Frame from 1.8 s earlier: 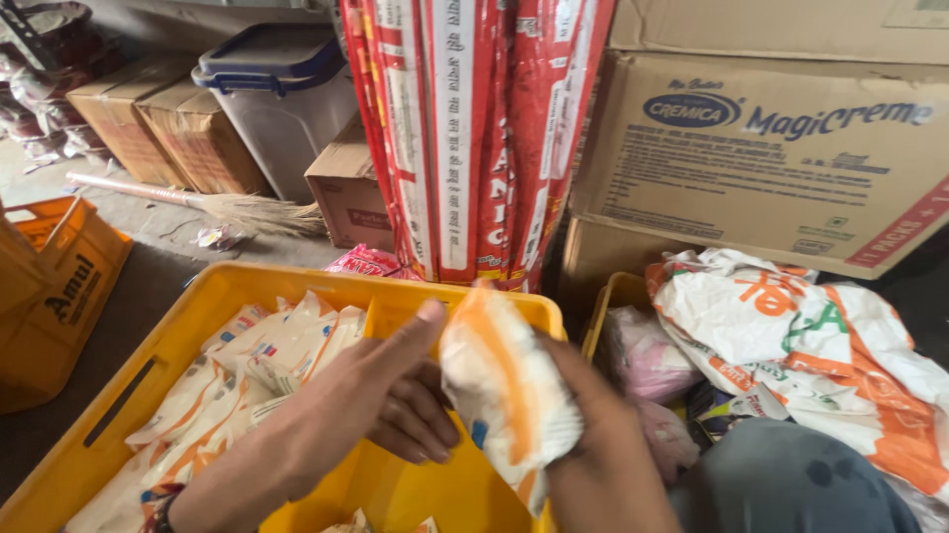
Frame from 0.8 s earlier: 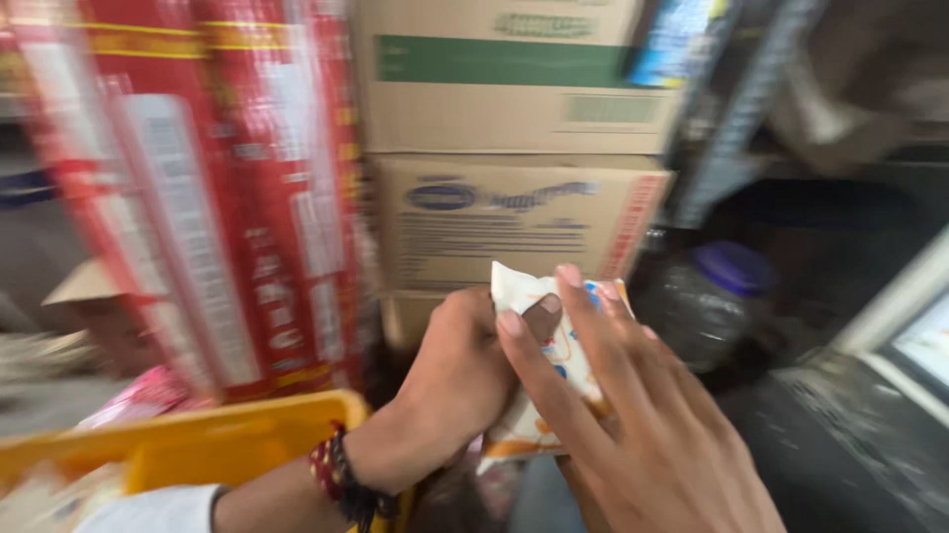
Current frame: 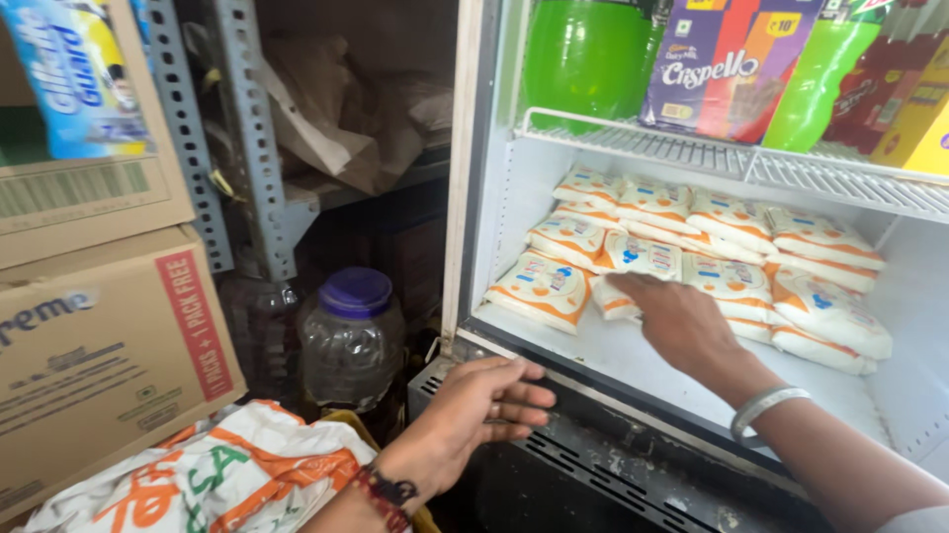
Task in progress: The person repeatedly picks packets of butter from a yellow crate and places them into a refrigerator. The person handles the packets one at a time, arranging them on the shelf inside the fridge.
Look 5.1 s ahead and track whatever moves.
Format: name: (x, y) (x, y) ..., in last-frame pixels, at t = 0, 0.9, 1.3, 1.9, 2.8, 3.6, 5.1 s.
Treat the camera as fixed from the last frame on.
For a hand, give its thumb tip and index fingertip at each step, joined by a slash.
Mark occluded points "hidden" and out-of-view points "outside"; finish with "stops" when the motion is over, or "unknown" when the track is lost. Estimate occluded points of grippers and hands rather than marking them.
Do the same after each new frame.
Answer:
white and orange Amul packet: (617, 296) (602, 319) (617, 335) (648, 361) stops
left hand: (518, 362)/(537, 380) (572, 321)/(580, 295) (599, 346)/(602, 319) (492, 378)/(510, 340) unknown
right hand: (652, 316)/(614, 277) (601, 333)/(608, 300) (611, 335)/(620, 301) (511, 371)/(518, 368) unknown

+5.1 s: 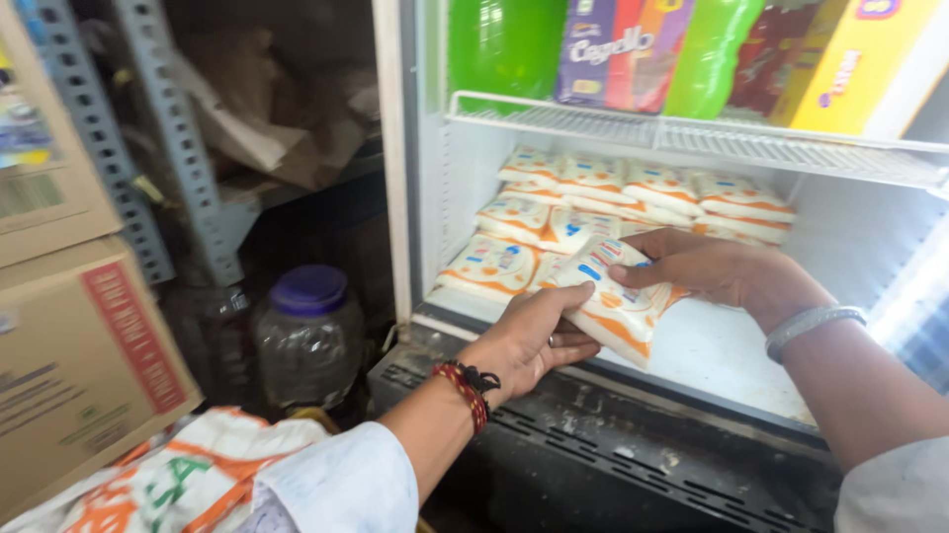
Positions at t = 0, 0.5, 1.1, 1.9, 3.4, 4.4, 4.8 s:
white and orange Amul packet: (615, 296) (653, 303) (654, 306) (654, 305) hidden hidden hidden
left hand: (591, 289)/(596, 305) (578, 289)/(571, 269) (590, 310)/(587, 278) (584, 321)/(583, 280) outside unknown
right hand: (611, 278)/(602, 270) (617, 283)/(654, 272) (621, 299)/(642, 276) (624, 304)/(647, 271) outside unknown

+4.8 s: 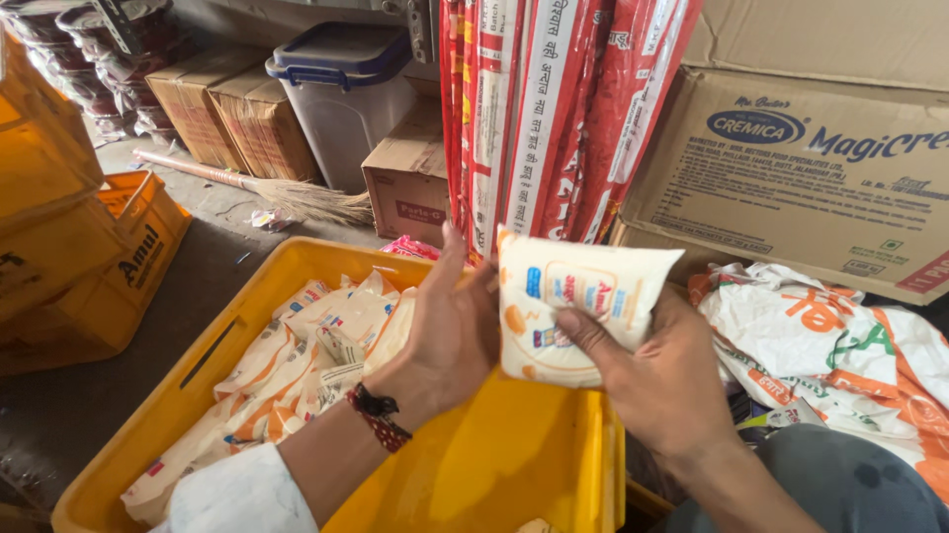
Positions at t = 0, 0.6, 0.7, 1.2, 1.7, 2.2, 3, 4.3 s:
white and orange Amul packet: (575, 311) (568, 297) (576, 296) (670, 307) (702, 323) (896, 312) hidden hidden
left hand: (448, 228)/(536, 254) (447, 265)/(575, 270) (447, 261)/(582, 275) (576, 288)/(607, 284) (633, 280)/(653, 274) (863, 257)/(847, 291) unknown
right hand: (564, 320)/(570, 292) (559, 306)/(571, 269) (561, 305)/(570, 267) (653, 317)/(656, 280) (680, 326)/(697, 257) (932, 287)/outside unknown

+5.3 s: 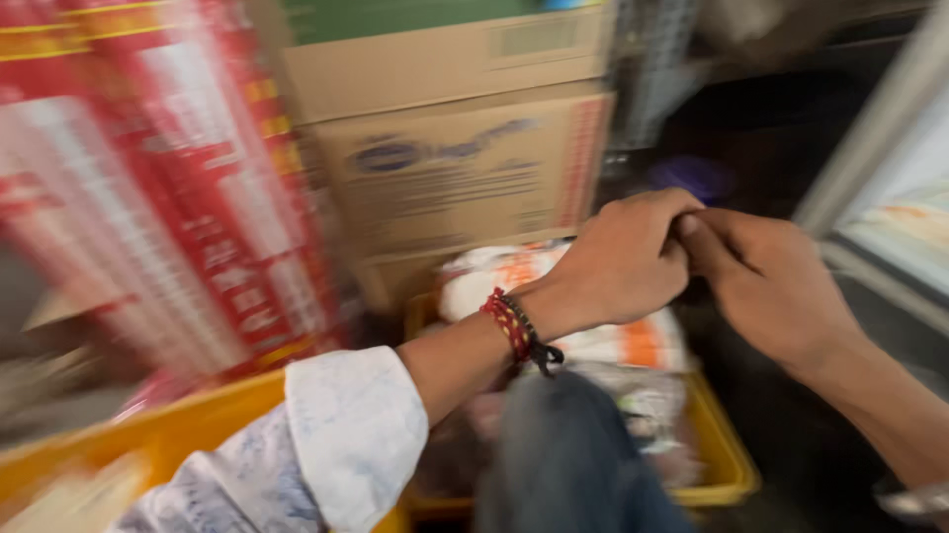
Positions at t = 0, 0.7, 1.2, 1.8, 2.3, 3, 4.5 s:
white and orange Amul packet: hidden hidden (231, 481) (228, 417) (165, 409) (230, 383) outside
left hand: (673, 243)/(690, 219) outside (201, 452)/(225, 470) (131, 417)/(192, 403) (94, 457)/(219, 391) (101, 460)/(257, 388) outside
right hand: (684, 229)/(675, 246) (295, 524)/(289, 508) (242, 532)/(251, 404) (243, 427)/(242, 409) (197, 423)/(194, 400) (259, 400)/(258, 375) outside

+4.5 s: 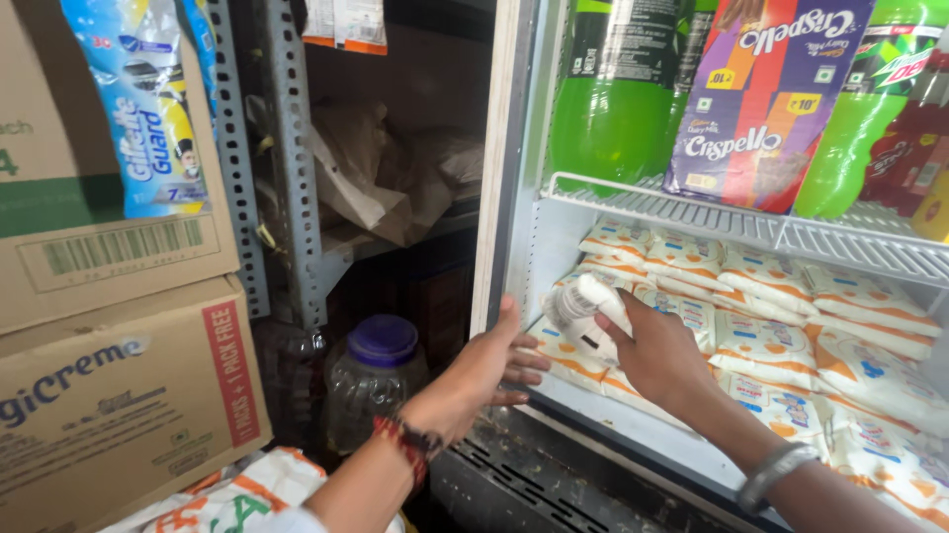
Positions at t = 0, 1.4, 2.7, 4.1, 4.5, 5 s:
white and orange Amul packet: (587, 314) (550, 311) hidden hidden hidden hidden
left hand: (506, 299)/(541, 349) (488, 446)/(500, 466) outside unknown
right hand: (597, 319)/(611, 296) (541, 323)/(550, 292) outside unknown

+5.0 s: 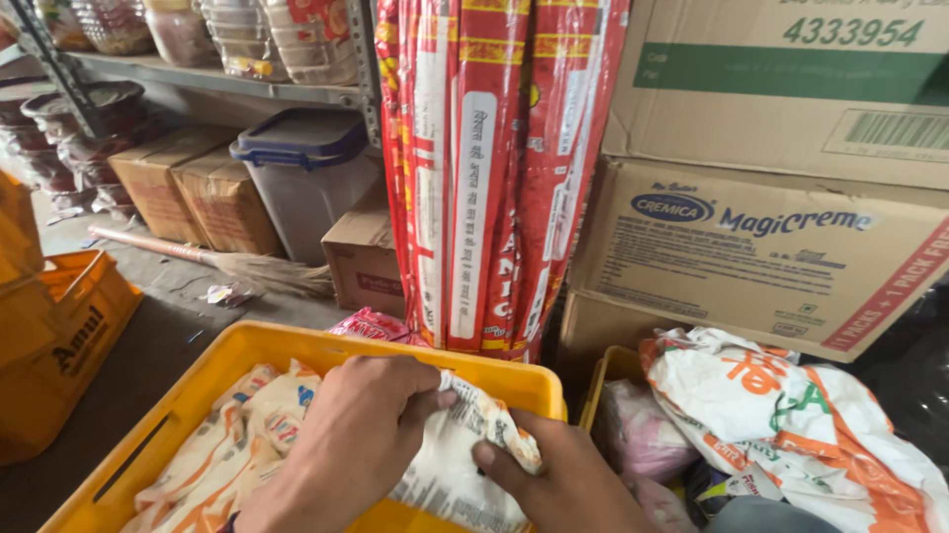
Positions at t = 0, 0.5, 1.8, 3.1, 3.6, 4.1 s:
white and orange Amul packet: (463, 456) (594, 351) outside outside outside outside
left hand: (440, 390)/(436, 395) (558, 242)/(548, 262) outside outside outside outside
right hand: (475, 451)/(477, 401) (645, 329)/(598, 315) outside outside outside outside

